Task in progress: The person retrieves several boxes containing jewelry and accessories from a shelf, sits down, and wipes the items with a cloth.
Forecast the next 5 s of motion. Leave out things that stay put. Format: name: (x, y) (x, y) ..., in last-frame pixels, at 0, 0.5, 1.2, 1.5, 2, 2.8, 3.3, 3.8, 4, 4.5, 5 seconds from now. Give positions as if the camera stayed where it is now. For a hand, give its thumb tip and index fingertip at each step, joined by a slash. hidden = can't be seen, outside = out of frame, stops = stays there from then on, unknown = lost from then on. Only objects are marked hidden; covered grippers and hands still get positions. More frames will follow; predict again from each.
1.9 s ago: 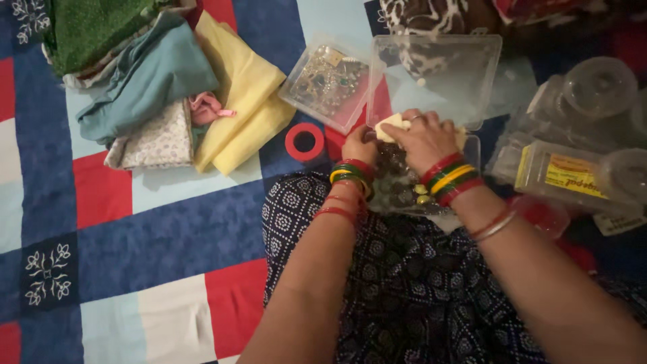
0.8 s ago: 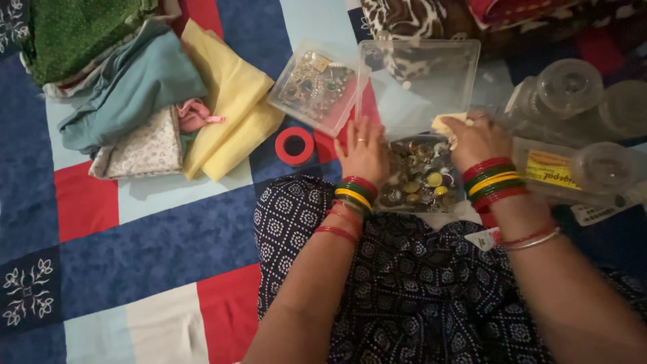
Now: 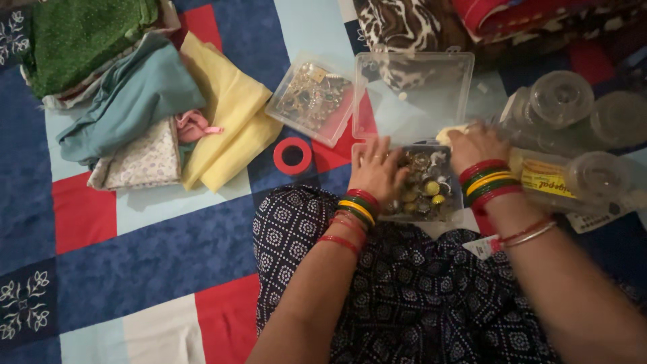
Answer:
pale yellow wiping cloth: (452, 134) (450, 139) (362, 137) (403, 137) (471, 165) (482, 200) (511, 219) (458, 152) (451, 148) (437, 122) (374, 156)
clear hinged box of earrings: (410, 183) (414, 185) (416, 184) (413, 183) (411, 184) (414, 170) (409, 168) (410, 169) (408, 167) (402, 163) (417, 163)
left hand: (406, 171)/(396, 146) (364, 148)/(359, 130) (365, 147)/(366, 132) (363, 151)/(361, 133) (361, 151)/(353, 131) (358, 145)/(357, 131) (363, 163)/(340, 141) (359, 162)/(355, 146) (362, 164)/(349, 147) (360, 156)/(348, 143) (353, 155)/(352, 144)
right hand: (458, 144)/(449, 132) (463, 146)/(454, 132) (365, 140)/(368, 138) (412, 143)/(397, 133) (473, 146)/(459, 131) (492, 187)/(474, 172) (532, 198)/(507, 182) (450, 170)/(459, 149) (442, 167)/(449, 143) (428, 142)/(431, 119) (378, 173)/(362, 159)

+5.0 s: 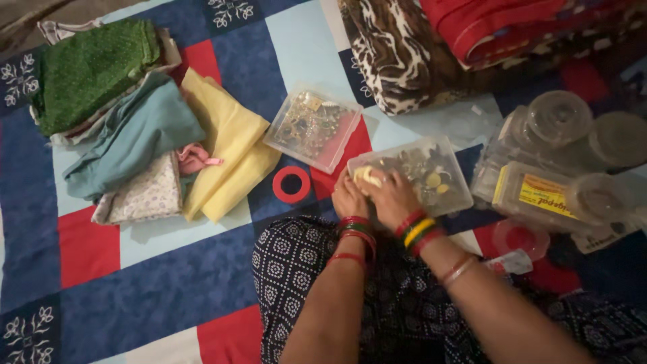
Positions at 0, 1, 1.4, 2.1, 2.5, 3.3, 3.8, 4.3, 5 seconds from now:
pale yellow wiping cloth: (368, 177) (360, 168) (399, 210) (463, 217) (459, 226) (457, 227) (454, 233) (463, 215) (408, 175)
left hand: (348, 176)/(346, 166) (344, 177)/(350, 173) (363, 174)/(349, 162) (409, 206)/(402, 188) (448, 234)/(435, 214) (438, 223)/(463, 217) (394, 203)/(385, 189) (429, 234)/(429, 220) (388, 201)/(384, 166)
right hand: (373, 193)/(357, 180) (365, 185)/(353, 171) (417, 232)/(394, 220) (479, 208)/(458, 196) (473, 217)/(475, 207) (525, 218)/(516, 205) (513, 236)/(501, 234) (460, 213)/(481, 186) (406, 184)/(400, 156)

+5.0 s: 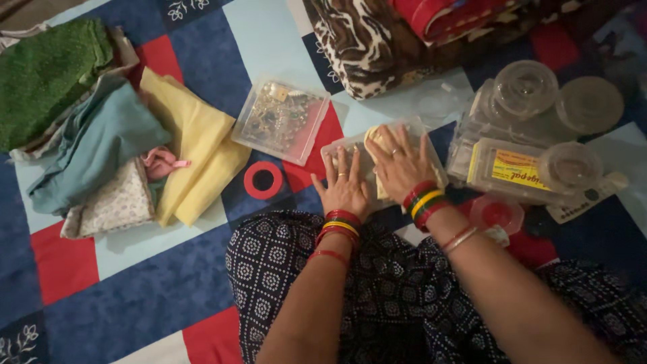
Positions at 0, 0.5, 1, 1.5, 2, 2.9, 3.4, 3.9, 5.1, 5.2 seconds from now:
pale yellow wiping cloth: (382, 157) (414, 160) (407, 225) (432, 233) (432, 233) (432, 233) (432, 233) (426, 233) (426, 222) (432, 222)
left hand: (363, 185)/(355, 150) (361, 185)/(354, 152) (365, 189)/(358, 160) (358, 205)/(361, 171) (358, 186)/(357, 169) (360, 194)/(361, 169) (343, 206)/(358, 175) (358, 193)/(357, 181) (356, 201)/(357, 181) (344, 194)/(350, 173)
right hand: (378, 166)/(369, 138) (409, 183)/(407, 152) (415, 222)/(397, 210) (438, 195)/(419, 174) (429, 180)/(411, 161) (425, 183)/(414, 163) (428, 183)/(409, 163) (423, 209)/(427, 196) (417, 220)/(423, 199) (423, 219)/(432, 198)

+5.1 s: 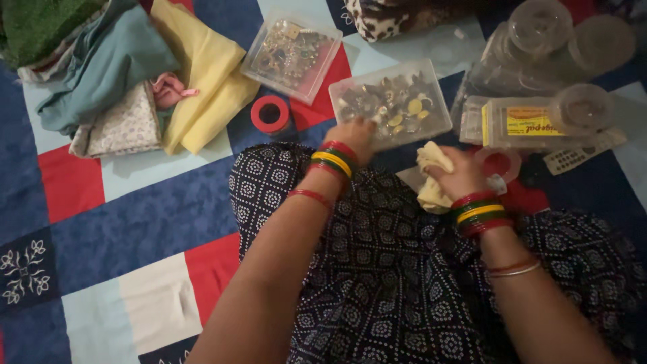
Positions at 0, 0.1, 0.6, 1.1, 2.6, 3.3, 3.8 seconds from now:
pale yellow wiping cloth: (434, 177) (440, 177) (436, 178) (427, 159) (423, 123) (431, 189) (402, 100)
clear hinged box of earrings: (390, 105) (390, 105) (392, 99) (391, 111) (369, 121) (364, 123) (364, 125)
left hand: (367, 147)/(370, 128) (356, 139)/(364, 120) (373, 140)/(378, 122) (350, 114)/(331, 120) (404, 138)/(398, 104) (403, 140)/(397, 105) (403, 170)/(365, 119)
right hand: (426, 168)/(434, 150) (432, 168)/(443, 150) (430, 168)/(439, 154) (421, 147)/(433, 124) (433, 109)/(426, 105) (439, 168)/(432, 160) (404, 89)/(402, 63)

